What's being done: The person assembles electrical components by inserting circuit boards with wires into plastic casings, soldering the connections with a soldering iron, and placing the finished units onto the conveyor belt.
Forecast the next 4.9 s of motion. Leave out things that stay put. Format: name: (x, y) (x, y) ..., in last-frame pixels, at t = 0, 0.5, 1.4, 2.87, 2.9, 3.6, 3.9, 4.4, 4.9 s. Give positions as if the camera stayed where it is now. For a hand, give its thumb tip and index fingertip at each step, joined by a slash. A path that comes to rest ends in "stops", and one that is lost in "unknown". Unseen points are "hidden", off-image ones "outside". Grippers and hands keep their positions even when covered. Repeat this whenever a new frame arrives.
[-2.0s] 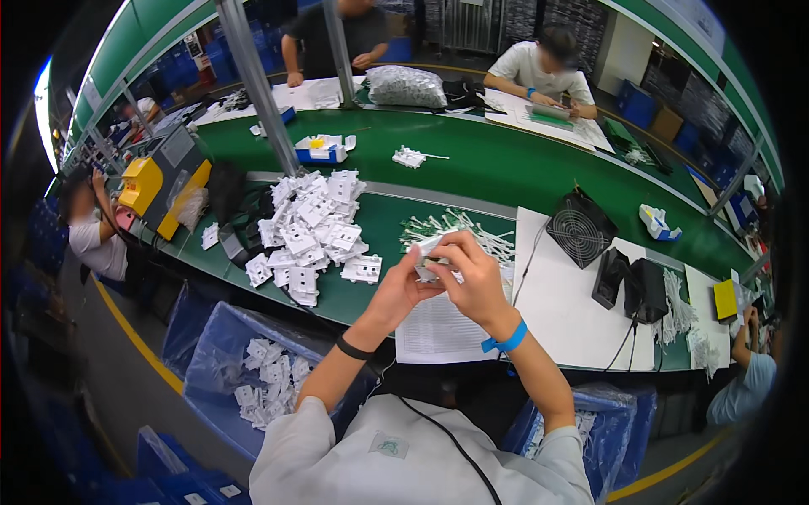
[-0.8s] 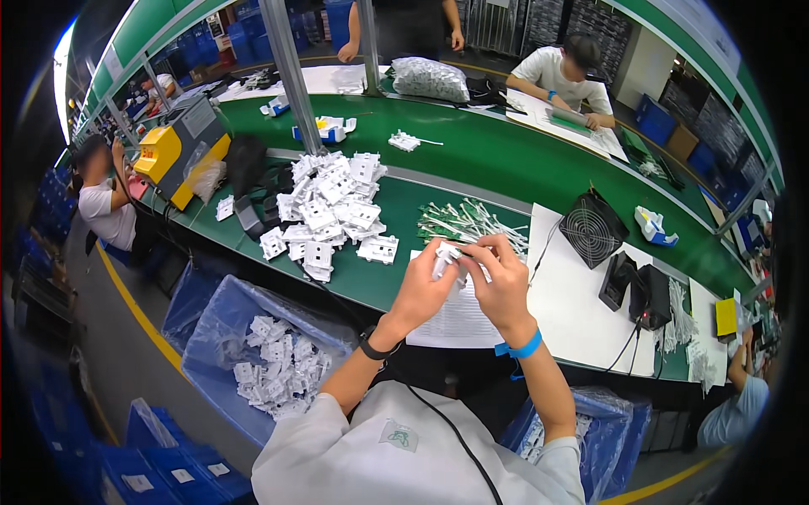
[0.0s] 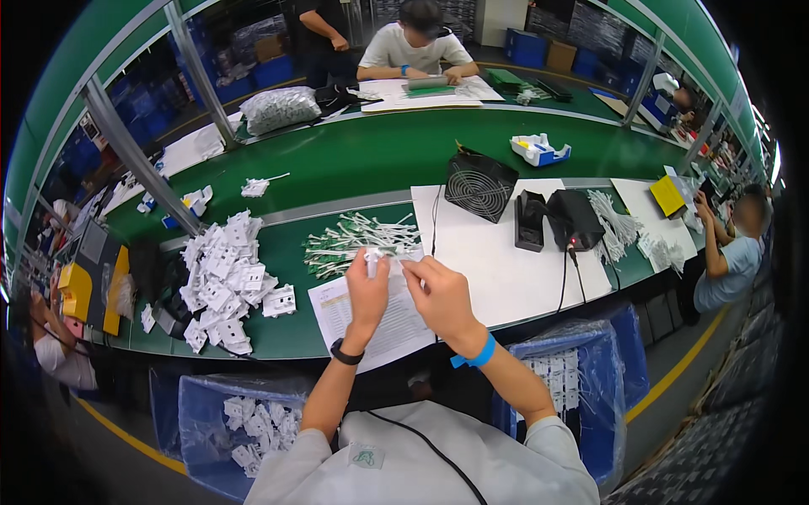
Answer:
white plastic casing: (377, 261) (460, 270) (473, 265) stops
green circuit board with white wire: (391, 256) (466, 257) (481, 260) (482, 264) stops
black soldering iron: (552, 230) (552, 230) (561, 234) (540, 250) (541, 251) (542, 252) (540, 255) (529, 267) (525, 266)
left hand: (383, 254)/(384, 253) (464, 259)/(455, 247) (474, 266)/(466, 246) (464, 283)/(480, 264) (464, 283)/(480, 263) (464, 284)/(480, 264) (461, 282)/(479, 266) stops
right hand: (407, 275)/(404, 264) (523, 236)/(527, 236) (564, 237)/(561, 232) (533, 241)/(536, 241) (533, 241)/(536, 241) (536, 244)/(538, 243) (537, 249)/(538, 249) (530, 258)/(530, 263) (522, 257)/(524, 262)

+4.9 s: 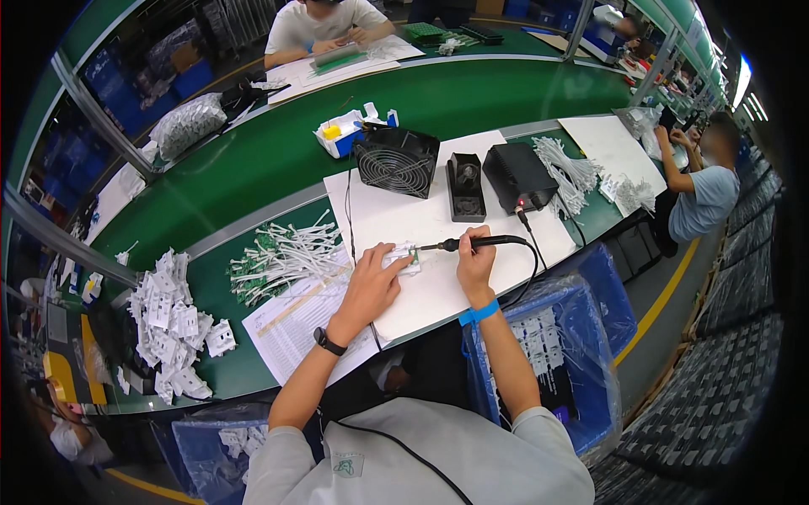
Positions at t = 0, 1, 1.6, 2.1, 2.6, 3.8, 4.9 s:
green circuit board with white wire: (413, 255) (414, 255) (414, 253) (414, 250) (414, 235) stops
left hand: (393, 278)/(407, 257) (392, 278)/(409, 252) (393, 278)/(410, 248) (395, 276)/(410, 248) (419, 267)/(410, 245) stops

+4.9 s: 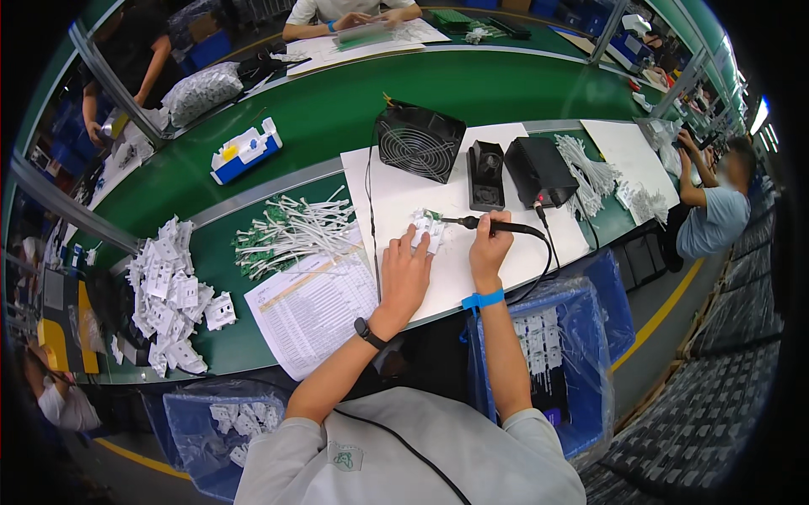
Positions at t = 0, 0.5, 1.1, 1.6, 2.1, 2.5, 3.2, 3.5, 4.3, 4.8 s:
white plastic casing: (426, 231) (428, 232) (429, 224) (312, 125) (189, 176) stops
green circuit board with white wire: (432, 216) (434, 217) (434, 213) (316, 119) (186, 182) stops
black soldering iron: (483, 223) (484, 226) (506, 225) stops
left hand: (428, 257)/(424, 235) (428, 257)/(425, 235) (431, 250)/(420, 233) (311, 132)/(295, 120) outside outside outside outside outside outside
right hand: (484, 214)/(484, 222) (482, 216)/(484, 221) (508, 218)/(507, 219) stops

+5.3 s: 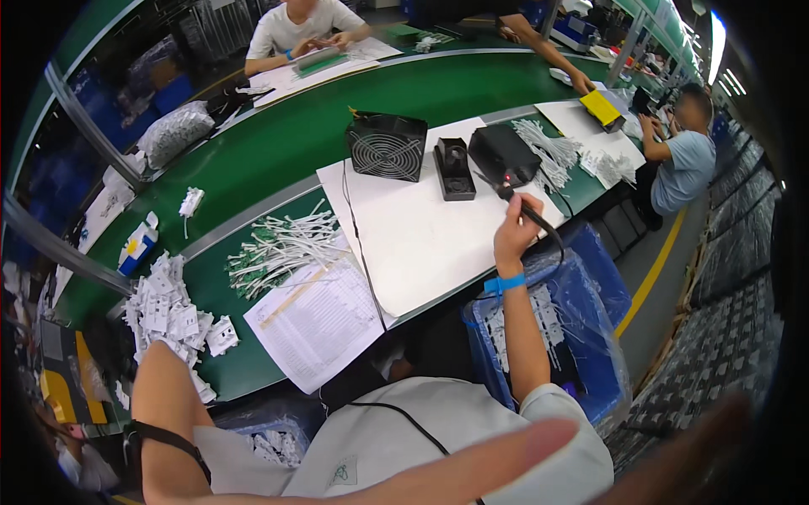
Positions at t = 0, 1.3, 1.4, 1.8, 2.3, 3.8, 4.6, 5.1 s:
black soldering iron: (517, 202) (486, 159) stops
white plastic casing: hidden hidden hidden hidden hidden (179, 297) (273, 329) (296, 331)
green circuit board with white wire: hidden hidden hidden hidden (261, 285) (215, 286) (278, 313) (307, 318)
left hand: (450, 323)/(395, 363) outside outside outside outside (157, 289)/(179, 276) (245, 283)/(289, 311) (276, 285)/(310, 312)
right hand: (522, 201)/(526, 200) (467, 161)/(482, 155) (464, 167)/(480, 158) (424, 217)/(425, 201) (272, 290)/(264, 282) (225, 265)/(219, 254) (274, 315)/(278, 307) (305, 319)/(307, 312)

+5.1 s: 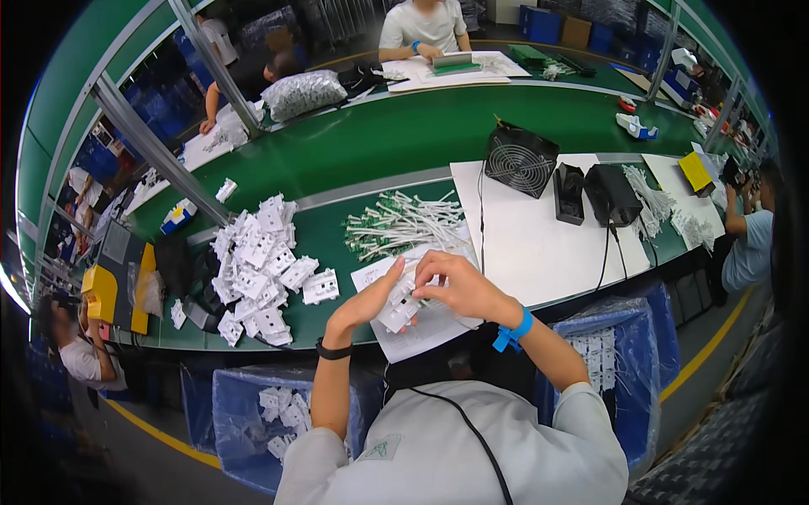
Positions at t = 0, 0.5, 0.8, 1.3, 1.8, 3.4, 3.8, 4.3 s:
black soldering iron: (593, 193) (593, 193) (593, 193) (593, 193) (593, 193) (569, 237) (565, 241) (563, 241)
white plastic casing: (401, 304) (407, 311) (418, 313) (453, 287) (513, 229) (515, 242) stops
green circuit board with white wire: (418, 293) (427, 302) (433, 306) (469, 279) (523, 223) (522, 239) stops
left hand: (396, 256)/(417, 290) (406, 263)/(423, 288) (432, 299)/(427, 300) (463, 281)/(464, 271) (514, 223)/(513, 215) (509, 257)/(518, 243) stops
right hand: (417, 293)/(420, 288) (421, 296)/(425, 289) (429, 301)/(433, 298) (481, 269)/(476, 274) (512, 257)/(511, 247) (567, 229)/(568, 228) (565, 228)/(563, 235) (560, 229)/(560, 234)

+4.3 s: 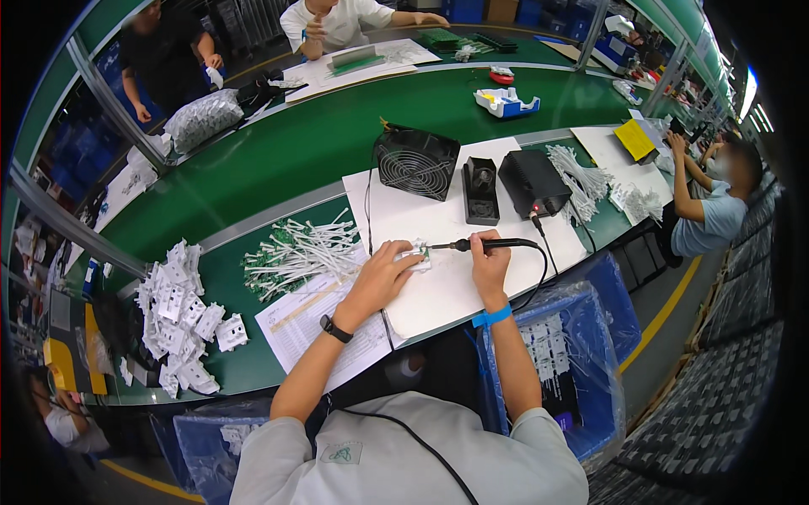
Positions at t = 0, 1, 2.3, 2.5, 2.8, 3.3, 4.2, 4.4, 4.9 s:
black soldering iron: (478, 244) (476, 237) (478, 250) (475, 250) (473, 251) (473, 250) (497, 240) (484, 232) (478, 232)
white plastic casing: (415, 256) (415, 256) (410, 250) (410, 249) (410, 249) (410, 248) (421, 238) stops
green circuit board with white wire: (423, 252) (423, 250) (421, 248) (421, 248) (422, 247) (422, 247) (427, 227) stops
left hand: (409, 271)/(419, 257) (410, 270)/(421, 257) (404, 264)/(420, 244) (404, 265)/(418, 245) (404, 265)/(419, 245) (404, 265)/(419, 245) (424, 251)/(418, 226) (425, 253)/(421, 231) (424, 257)/(421, 240)
right hand: (470, 234)/(471, 239) (469, 227)/(471, 235) (473, 239)/(473, 245) (468, 240)/(470, 246) (466, 241)/(468, 247) (466, 240)/(468, 247) (487, 237)/(495, 233) (473, 229)/(481, 224) (469, 224)/(474, 226)

